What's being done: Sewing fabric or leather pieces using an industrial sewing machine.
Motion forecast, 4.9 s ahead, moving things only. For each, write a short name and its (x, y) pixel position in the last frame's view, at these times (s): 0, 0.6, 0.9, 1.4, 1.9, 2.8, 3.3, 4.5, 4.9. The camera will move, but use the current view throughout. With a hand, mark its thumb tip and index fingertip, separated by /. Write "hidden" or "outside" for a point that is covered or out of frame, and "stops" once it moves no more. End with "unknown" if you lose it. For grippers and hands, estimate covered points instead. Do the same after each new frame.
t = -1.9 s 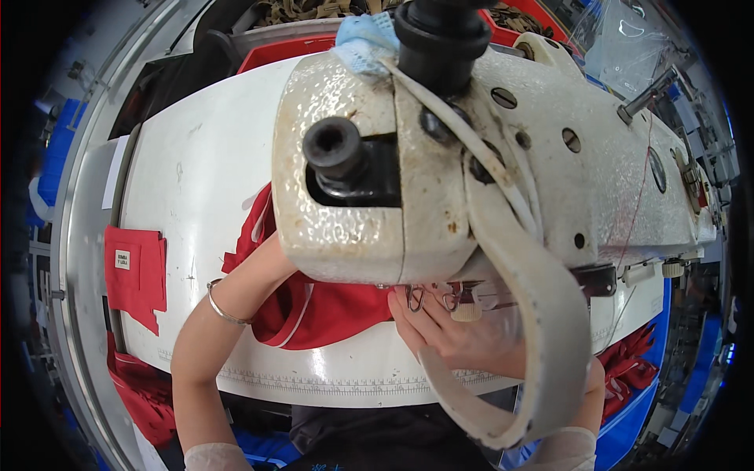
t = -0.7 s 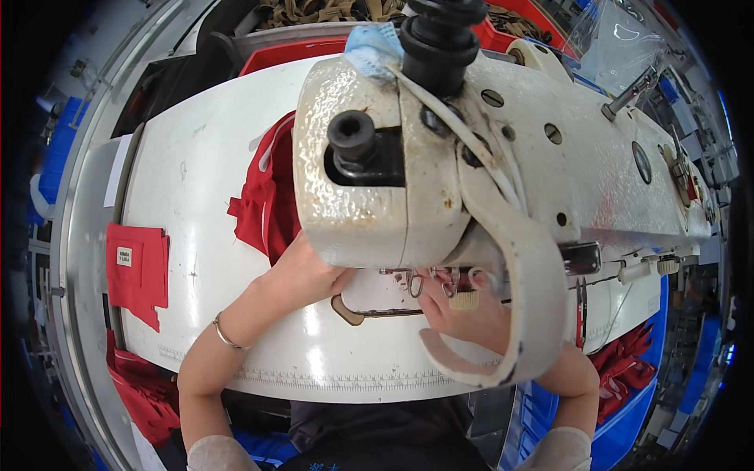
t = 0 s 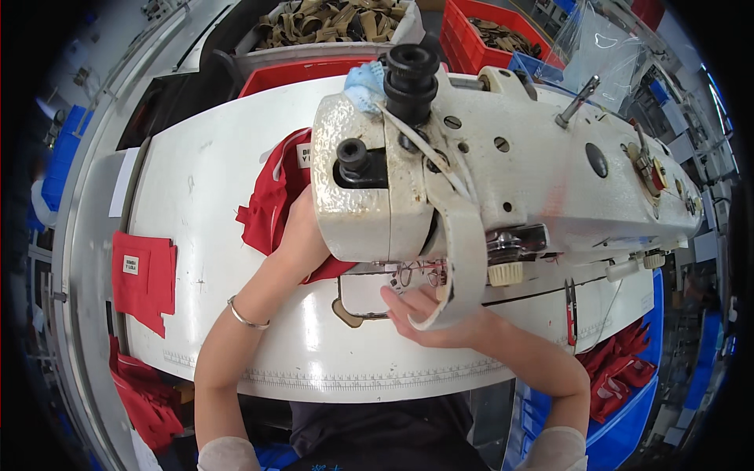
sewn red fabric pouch lining: (280, 203) (272, 371) (348, 421) hidden hidden hidden hidden hidden hidden
red fabric panel with white brand label: (145, 277) (145, 277) (145, 277) (145, 277) (145, 277) (145, 277) (139, 271) (286, 334) (284, 330)
left hand: (353, 211)/(346, 177) (233, 348)/(237, 315) (228, 383)/(227, 365) unknown
right hand: (403, 313)/(396, 299) (309, 366)/(306, 360) (400, 427)/(412, 422) (570, 391)/(579, 387) (464, 364)/(458, 345) (370, 352)/(348, 346) (375, 345)/(354, 340) (411, 354)/(411, 325) (414, 356)/(412, 337)

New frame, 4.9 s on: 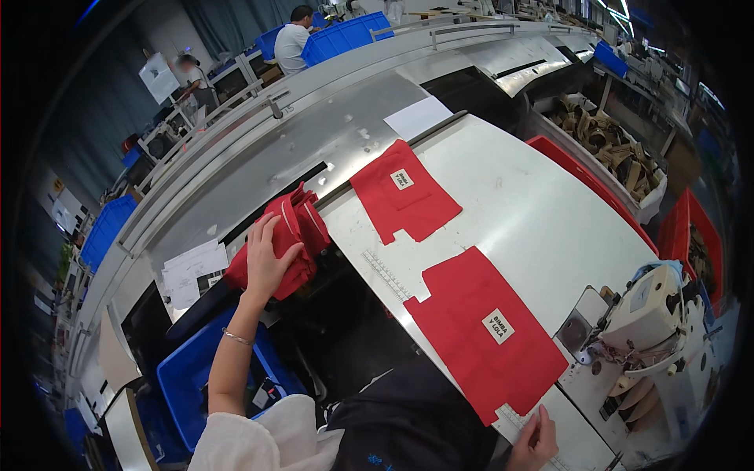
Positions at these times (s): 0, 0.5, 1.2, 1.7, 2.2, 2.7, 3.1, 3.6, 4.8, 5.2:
red fabric panel with white strip: (278, 245) (278, 247) (436, 317) (443, 394) (485, 349) (494, 352) (495, 341) (499, 343) (501, 324) (499, 323)
left hand: (294, 242)/(280, 221) (278, 230)/(281, 231) (448, 407)/(472, 389) (422, 327)/(425, 319) (541, 361)/(547, 354) (555, 362)/(559, 363) (555, 350)/(561, 346) (554, 368)/(564, 358) (556, 358)/(558, 352) (555, 354)/(554, 350)
right hand: (532, 419)/(542, 406) (535, 417)/(541, 409) (452, 358)/(451, 346) (513, 424)/(508, 422) (542, 371)/(545, 369) (537, 386)/(545, 369) (541, 385)/(544, 370) (555, 371)/(543, 377) (545, 398)/(552, 376) (542, 401)/(550, 379)

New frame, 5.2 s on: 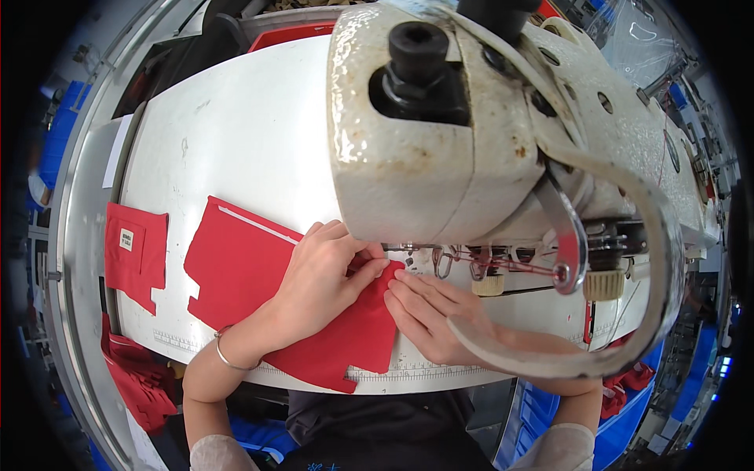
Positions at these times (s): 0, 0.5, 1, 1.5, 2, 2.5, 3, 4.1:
red fabric panel with white strip: (280, 294) (280, 294) (279, 293) (293, 273) (295, 270) (299, 268) (286, 263) (276, 262)
left hand: (378, 265)/(372, 262) (382, 264)/(373, 260) (381, 262)/(374, 261) (378, 235)/(386, 216) (380, 228)/(388, 209) (380, 232)/(389, 214) (364, 251)/(379, 236) (372, 275)/(387, 260)
right hand: (417, 320)/(398, 296) (421, 317)/(401, 295) (421, 315)/(401, 293) (418, 283)/(392, 259) (407, 292)/(388, 255) (424, 278)/(399, 253) (432, 305)/(425, 293) (402, 330)/(381, 302)

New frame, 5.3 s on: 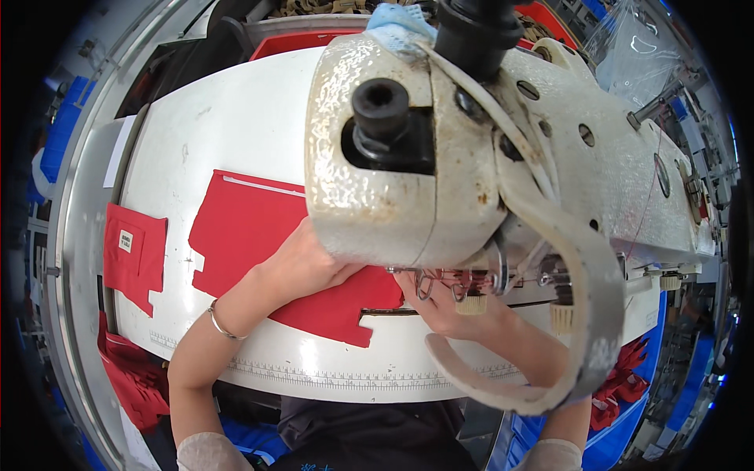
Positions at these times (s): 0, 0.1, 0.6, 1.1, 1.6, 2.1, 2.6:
red fabric panel with white strip: (273, 247) (275, 246) (284, 249) (299, 260) (298, 247) stops
small black care label: hidden hidden hidden hidden (554, 255) (471, 322) (378, 350)
left hand: (376, 257)/(387, 241) (382, 276)/(388, 257) (383, 310)/(385, 292) (343, 215)/(357, 196) (362, 360)/(376, 351) (408, 355)/(439, 349) (378, 343)/(403, 342)
right hand: (437, 275)/(415, 258) (433, 285)/(409, 267) (431, 308)/(409, 286) (427, 342)/(407, 322) (557, 274)/(555, 255) (477, 373)/(474, 358) (521, 263)/(525, 246)

